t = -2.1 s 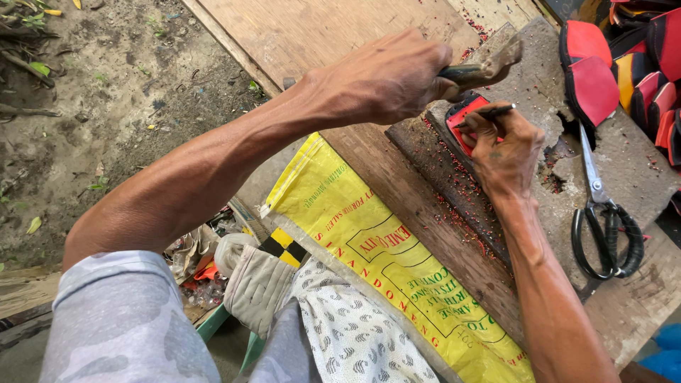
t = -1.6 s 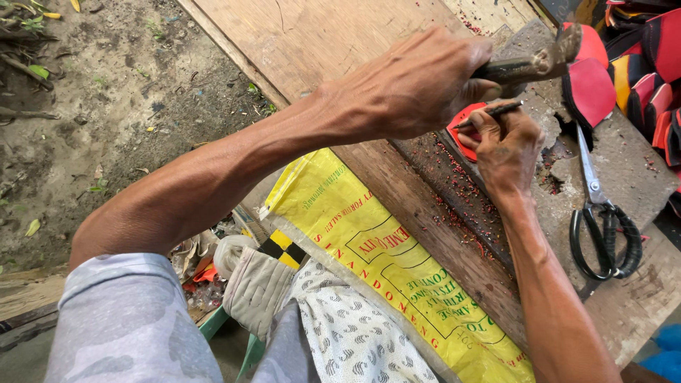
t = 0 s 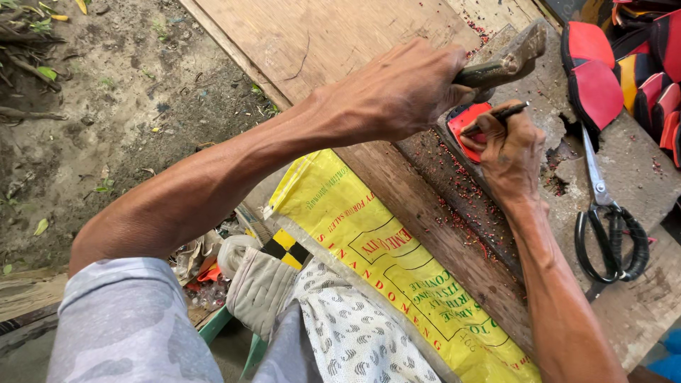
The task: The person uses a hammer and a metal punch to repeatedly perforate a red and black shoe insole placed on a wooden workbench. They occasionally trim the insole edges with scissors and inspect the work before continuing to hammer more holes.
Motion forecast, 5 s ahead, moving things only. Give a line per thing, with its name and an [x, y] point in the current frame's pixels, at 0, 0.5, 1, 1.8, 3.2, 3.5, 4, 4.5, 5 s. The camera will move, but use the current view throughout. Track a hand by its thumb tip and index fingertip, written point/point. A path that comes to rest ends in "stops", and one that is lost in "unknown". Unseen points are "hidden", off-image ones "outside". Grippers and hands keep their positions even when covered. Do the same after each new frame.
metal claw hammer: [487, 72] [498, 70] [544, 22] [447, 116] [450, 109] [561, 60] [512, 80] [453, 106] [454, 95]
thin metal punch: [498, 116] [495, 117] [501, 130] [510, 153] [496, 127] [499, 123] [484, 123] [508, 120] [498, 122]
left hand: [468, 98]/[441, 81] [479, 96]/[455, 74] [531, 83]/[504, 71] [426, 122]/[416, 113] [432, 117]/[417, 115] [522, 88]/[500, 76] [481, 91]/[473, 101] [433, 115]/[420, 114] [440, 106]/[419, 105]
right hand: [483, 112]/[486, 119] [479, 115]/[477, 124] [480, 117]/[477, 124] [497, 138]/[494, 143] [484, 126]/[481, 131] [478, 125]/[479, 136] [473, 130]/[477, 136] [486, 117]/[485, 129] [483, 119]/[479, 128]

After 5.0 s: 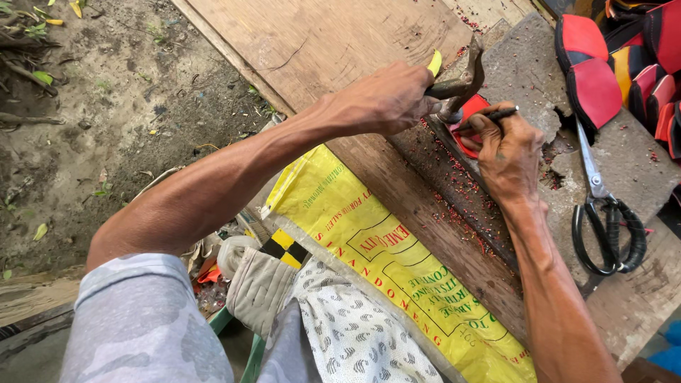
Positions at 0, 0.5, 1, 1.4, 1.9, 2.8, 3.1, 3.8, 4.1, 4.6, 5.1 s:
metal claw hammer: [449, 89] [525, 16] [451, 105] [447, 107] [449, 104] [446, 107] [451, 106] [453, 96] [459, 96] [549, 64] [631, 10]
thin metal punch: [494, 116] [495, 115] [497, 114] [660, 148] [642, 133] [673, 111] outside [515, 137] [512, 133] [506, 127] [505, 128]
left hand: [436, 101]/[414, 101] [550, 41]/outside [425, 118]/[416, 110] [428, 126]/[412, 116] [427, 127]/[410, 115] [422, 127]/[406, 116] [426, 126]/[412, 117] [433, 109]/[416, 110] [449, 110]/[422, 107] [520, 97]/[493, 85] [542, 85]/[526, 76]
right hand: [478, 113]/[474, 122] [470, 111]/[472, 124] [481, 111]/[483, 123] [658, 132]/[642, 136] [651, 123]/[634, 123] [668, 99]/[662, 104] [680, 104]/[679, 109] [497, 131]/[494, 137] [494, 129]/[491, 133] [485, 122]/[486, 130] [481, 123]/[486, 139]

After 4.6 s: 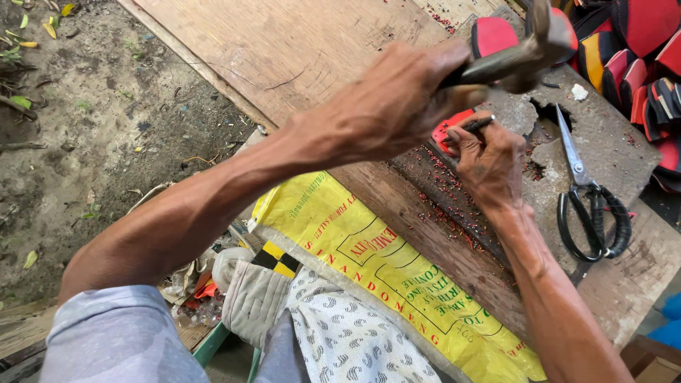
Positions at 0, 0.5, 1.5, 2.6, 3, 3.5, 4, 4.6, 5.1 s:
metal claw hammer: [500, 64] [571, 8] [522, 11] [428, 103] [418, 98] [453, 71] [525, 53] [467, 77] [456, 85]
left hand: [476, 97]/[452, 87] [497, 84]/[483, 76] [524, 82]/[504, 57] [398, 115]/[390, 110] [397, 113]/[394, 105] [428, 89]/[412, 85] [475, 77]/[460, 85] [442, 98]/[418, 84] unknown
right hand: [454, 122]/[457, 129] [452, 122]/[459, 137] [459, 128]/[460, 134] [481, 114]/[471, 123] [466, 119]/[463, 127] [458, 118]/[457, 124] [455, 118]/[453, 120] [461, 120]/[464, 121] [457, 123]/[459, 128]

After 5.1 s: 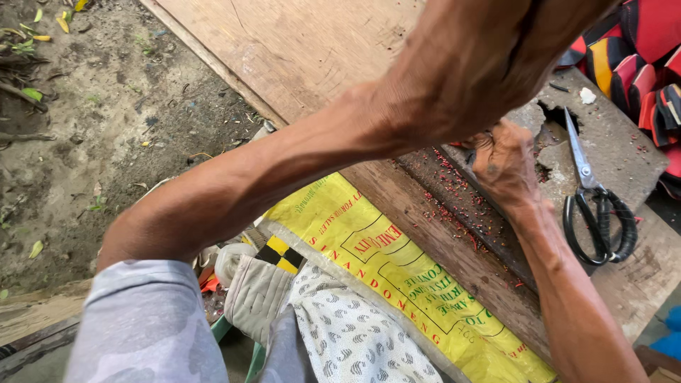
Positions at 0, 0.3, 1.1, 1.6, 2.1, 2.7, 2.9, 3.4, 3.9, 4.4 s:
metal claw hammer: [473, 84] [465, 89] [430, 82] [422, 96] [439, 63] [452, 57] [487, 47] [486, 54] [485, 60] hidden
thin metal punch: [493, 120] [494, 120] [530, 124] [519, 120] [483, 110] [479, 112] stops
right hand: [470, 123]/[472, 128] [476, 124]/[479, 134] [523, 114]/[516, 120] [501, 108]/[496, 116] [471, 104]/[470, 114] [465, 105]/[471, 111] [459, 108]/[468, 115] [464, 107]/[465, 114] [467, 102]/[471, 96] [460, 108]/[462, 118]

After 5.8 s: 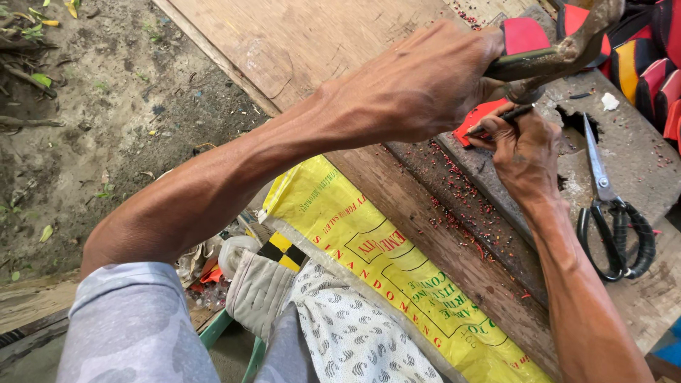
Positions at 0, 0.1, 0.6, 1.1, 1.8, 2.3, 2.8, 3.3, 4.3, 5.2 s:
metal claw hammer: [534, 63] [538, 63] [576, 42] [505, 65] [453, 90] [462, 94] [581, 24] [531, 70] [464, 133] [464, 133]
thin metal punch: [502, 117] [504, 117] [496, 113] [494, 115] [508, 116] [504, 123] [499, 118] [504, 116] hidden [578, 134]
orange-red and black insole: [477, 119] [477, 119] [477, 119] [477, 119] [477, 119] [477, 119] [477, 119] [477, 119] [582, 109] [493, 25]
left hand: [494, 91]/[475, 69] [501, 93]/[477, 67] [515, 82]/[496, 61] [475, 86]/[449, 81] [432, 104]/[416, 99] [447, 102]/[425, 97] [529, 73]/[510, 62] unknown
right hand: [488, 114]/[488, 119] [487, 115]/[486, 120] [482, 117]/[481, 125] [476, 117]/[483, 117] [491, 114]/[490, 123] [489, 120]/[486, 127] [479, 118]/[483, 125] [479, 120]/[482, 123] [600, 126]/[596, 106] [596, 113]/[572, 135]

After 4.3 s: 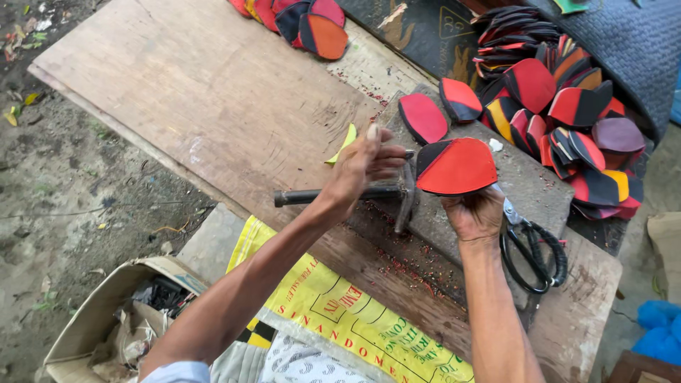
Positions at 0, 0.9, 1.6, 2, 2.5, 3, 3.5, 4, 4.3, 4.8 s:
thin metal punch: hidden [468, 180] [466, 188] [487, 175] [530, 221] [556, 254] [537, 242] [512, 226] [506, 229] hidden
orange-red and black insole: [455, 167] [384, 114] [327, 24] stops
pinkish-red insole with black edge: [422, 118] [422, 118] [439, 122] [443, 163] [429, 177] [422, 181] [429, 190] [439, 200] [440, 200] [430, 186]
black-handled scissors: [515, 221] [515, 221] [515, 221] [515, 221] [515, 221] [521, 229] [509, 240] [480, 227] [479, 228] [526, 222]
left hand: [377, 133]/[392, 135] [378, 113]/[376, 104] [436, 123]/[417, 100] [434, 159]/[435, 132] [418, 176]/[421, 158] [409, 172]/[413, 161] [414, 179]/[421, 167] [427, 191]/[434, 178] [430, 190]/[435, 179] [414, 184]/[422, 167]
right hand: [483, 171]/[476, 157] [475, 164]/[464, 181] [470, 175]/[459, 184] [475, 172]/[474, 163] [504, 223]/[517, 214] [534, 266]/[548, 257] [500, 266]/[531, 260] [485, 253]/[512, 241] [486, 250]/[512, 238] [519, 247]/[556, 247]

